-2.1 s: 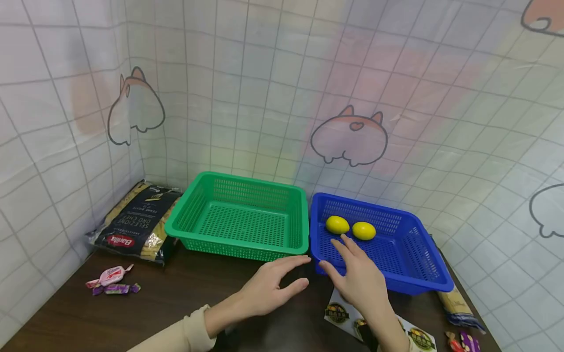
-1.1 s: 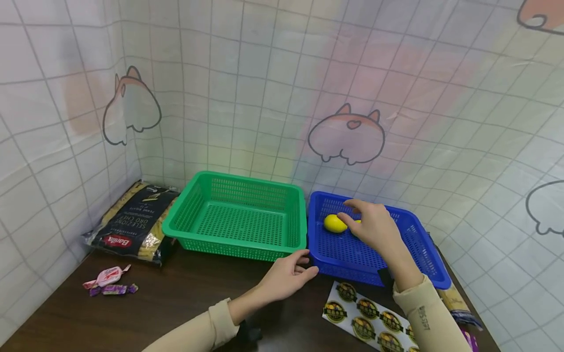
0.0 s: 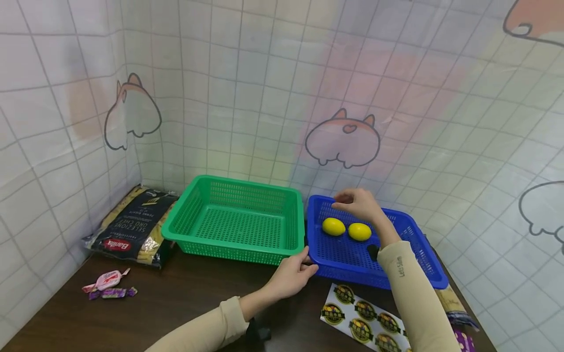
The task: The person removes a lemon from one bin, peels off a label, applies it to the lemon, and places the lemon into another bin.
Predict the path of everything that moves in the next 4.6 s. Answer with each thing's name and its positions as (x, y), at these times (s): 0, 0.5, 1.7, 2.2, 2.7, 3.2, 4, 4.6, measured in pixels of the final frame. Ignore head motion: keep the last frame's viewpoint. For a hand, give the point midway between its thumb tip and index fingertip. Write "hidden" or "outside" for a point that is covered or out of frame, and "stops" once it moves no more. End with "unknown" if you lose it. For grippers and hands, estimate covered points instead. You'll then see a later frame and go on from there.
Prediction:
right hand: (331, 201) (329, 206) (329, 219) (325, 226) (325, 229) (324, 229) (322, 220) (324, 220)

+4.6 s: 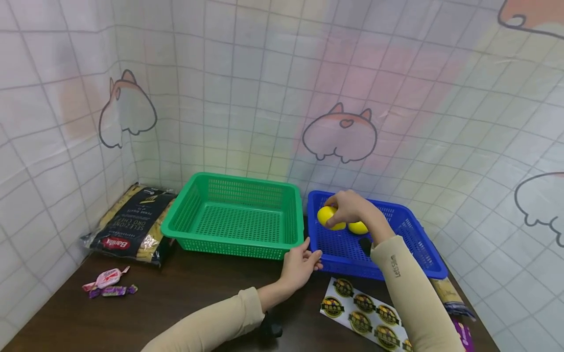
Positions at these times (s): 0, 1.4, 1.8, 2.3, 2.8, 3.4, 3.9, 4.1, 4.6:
yellow lemon: (330, 217) (319, 258) (307, 272) (293, 293) (288, 301) stops
left hand: (313, 240) (310, 249) (298, 255) (294, 278) (288, 289) (290, 294) stops
right hand: (322, 215) (312, 255) (299, 268) (286, 286) (280, 295) (282, 291) (303, 276) (317, 273) (327, 291)

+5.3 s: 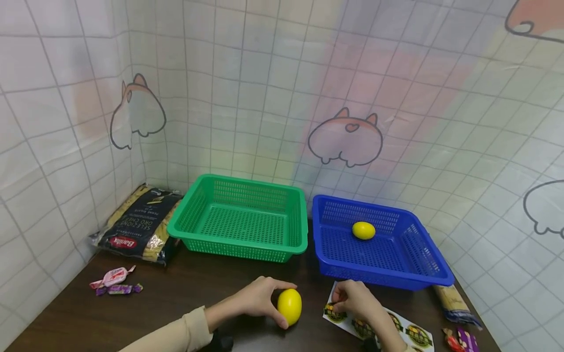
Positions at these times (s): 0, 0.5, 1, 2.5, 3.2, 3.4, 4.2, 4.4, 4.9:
round black and gold sticker: (335, 312) (335, 312) (332, 306) (292, 305) stops
right hand: (331, 303) (333, 300) (332, 296) (293, 292) (293, 290) (293, 292) (288, 298) (288, 299) (293, 305)

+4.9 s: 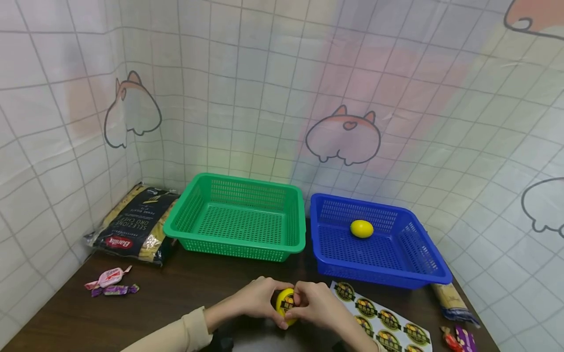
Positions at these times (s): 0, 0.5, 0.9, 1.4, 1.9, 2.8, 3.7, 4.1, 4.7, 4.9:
yellow lemon: (287, 306) (288, 306) (287, 305) (287, 305) (286, 305) (277, 279) (259, 236) (248, 208) (247, 186) (251, 183)
round black and gold sticker: (289, 304) (289, 305) (289, 303) (289, 304) (287, 303) (280, 278) (260, 234) (250, 205) (250, 183) (253, 179)
left hand: (292, 304) (292, 302) (291, 301) (291, 300) (291, 302) (282, 276) (263, 232) (253, 207) (253, 185) (255, 183)
right hand: (290, 305) (291, 308) (290, 304) (291, 304) (290, 304) (294, 276) (300, 247) (298, 241) stops

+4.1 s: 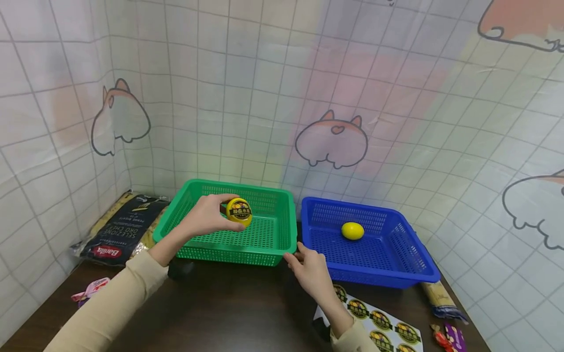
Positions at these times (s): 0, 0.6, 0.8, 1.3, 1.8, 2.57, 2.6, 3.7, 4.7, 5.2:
yellow lemon: (239, 212) (238, 190) (241, 188) (235, 194) (232, 202) (229, 213) (229, 213) (227, 218) stops
round black and gold sticker: (241, 209) (241, 187) (244, 184) (237, 190) (234, 197) (232, 209) (232, 209) (230, 213) stops
left hand: (244, 211) (244, 190) (246, 188) (240, 195) (235, 204) (233, 214) (233, 215) (231, 212) (247, 194) (267, 191)

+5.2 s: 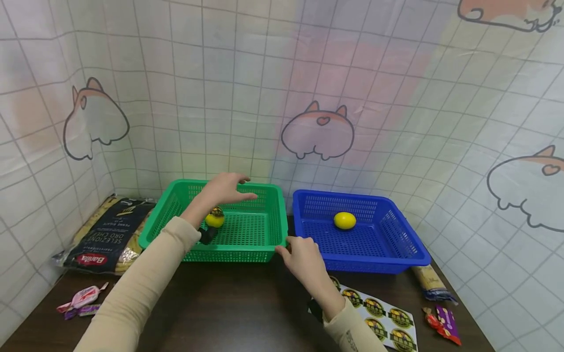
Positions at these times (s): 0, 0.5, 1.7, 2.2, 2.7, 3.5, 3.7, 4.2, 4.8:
left hand: (255, 188) (271, 209) (299, 257) (303, 249) stops
right hand: (279, 247) (276, 253) (314, 251) (331, 216) (336, 192) (336, 198) (335, 204) (332, 212) (336, 210)

